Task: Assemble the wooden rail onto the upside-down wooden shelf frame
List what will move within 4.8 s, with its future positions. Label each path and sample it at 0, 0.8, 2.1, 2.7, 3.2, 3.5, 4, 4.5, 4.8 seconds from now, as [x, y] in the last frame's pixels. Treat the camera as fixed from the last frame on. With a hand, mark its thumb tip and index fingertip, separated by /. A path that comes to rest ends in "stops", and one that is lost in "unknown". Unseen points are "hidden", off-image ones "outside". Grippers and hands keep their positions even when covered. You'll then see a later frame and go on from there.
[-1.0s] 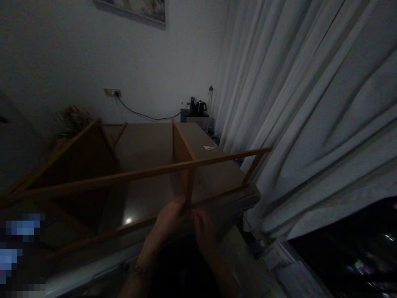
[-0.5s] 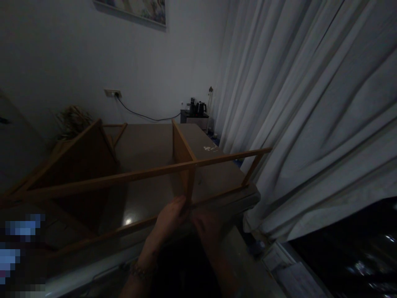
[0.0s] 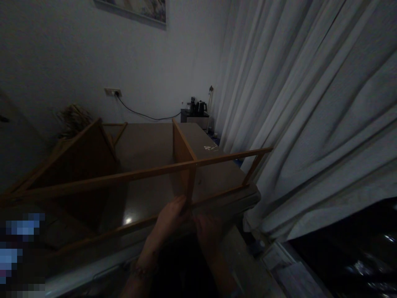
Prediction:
right hand: [197, 219]/[196, 221] [196, 218]/[194, 217] [192, 222]/[191, 218] [195, 217]/[191, 214] [198, 214]/[193, 220] [198, 215]/[194, 216] [193, 223]/[190, 220] [196, 221]/[193, 219] [195, 218]/[194, 225]

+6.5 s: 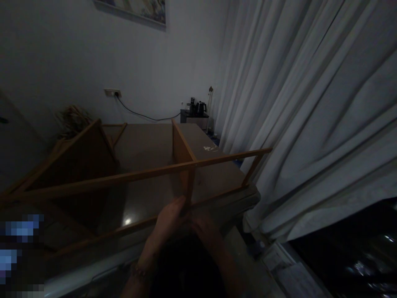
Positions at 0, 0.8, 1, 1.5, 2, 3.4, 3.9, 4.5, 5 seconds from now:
small metal hex key: hidden hidden hidden hidden hidden hidden hidden [193, 204] [186, 218]
right hand: [192, 224]/[189, 224] [198, 215]/[189, 224] [199, 215]/[192, 214] [197, 225]/[189, 217] [195, 223]/[191, 217] unknown

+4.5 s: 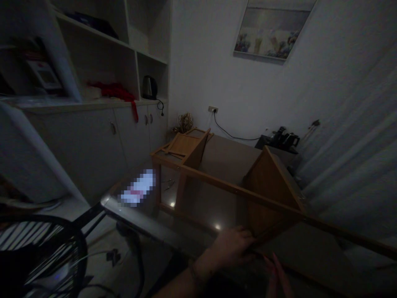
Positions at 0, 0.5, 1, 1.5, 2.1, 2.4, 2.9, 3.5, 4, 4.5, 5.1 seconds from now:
small metal hex key: [260, 254] [248, 265] [249, 270] [251, 269] [254, 268] [256, 267] [251, 269] hidden hidden hidden hidden
left hand: [257, 259]/[252, 246] [250, 255]/[253, 246] [247, 253]/[252, 246] [248, 253]/[251, 246] [247, 254]/[252, 247] [248, 254]/[252, 247] [250, 255]/[253, 247] [252, 258]/[254, 250] stops
right hand: [269, 272]/[268, 256] [259, 277]/[254, 268] [257, 279]/[250, 271] [261, 279]/[251, 270] [259, 281]/[256, 267] [261, 279]/[255, 273] [257, 277]/[252, 277] [258, 269]/[258, 268] [249, 276]/[246, 273] [257, 278]/[250, 269] [263, 276]/[254, 265]

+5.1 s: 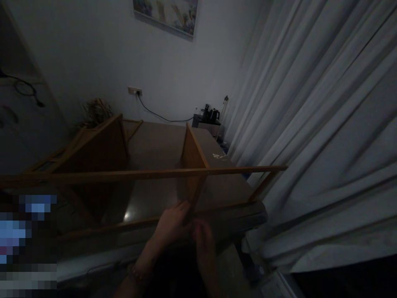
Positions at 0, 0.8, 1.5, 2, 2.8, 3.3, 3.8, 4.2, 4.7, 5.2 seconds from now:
right hand: [200, 226]/[195, 222] [197, 228]/[195, 233] [193, 228]/[193, 233] [195, 236]/[191, 226] [193, 234]/[189, 234] [200, 226]/[194, 222] [198, 230]/[192, 224] [196, 230]/[191, 224] [196, 231]/[189, 224] [198, 230]/[191, 222]

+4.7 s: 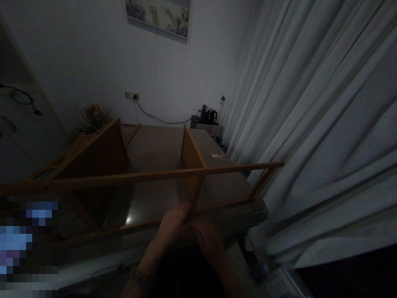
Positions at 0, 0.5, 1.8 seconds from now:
right hand: [198, 231]/[190, 224] [200, 229]/[192, 222] [204, 226]/[202, 224]

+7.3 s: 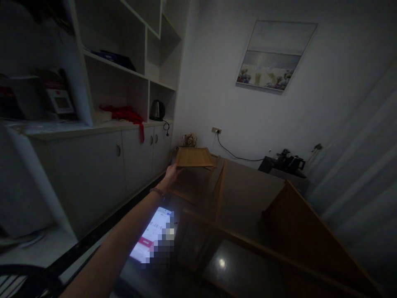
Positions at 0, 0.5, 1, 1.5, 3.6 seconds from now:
wooden shelf panel: hidden [181, 128] [244, 115] outside hidden

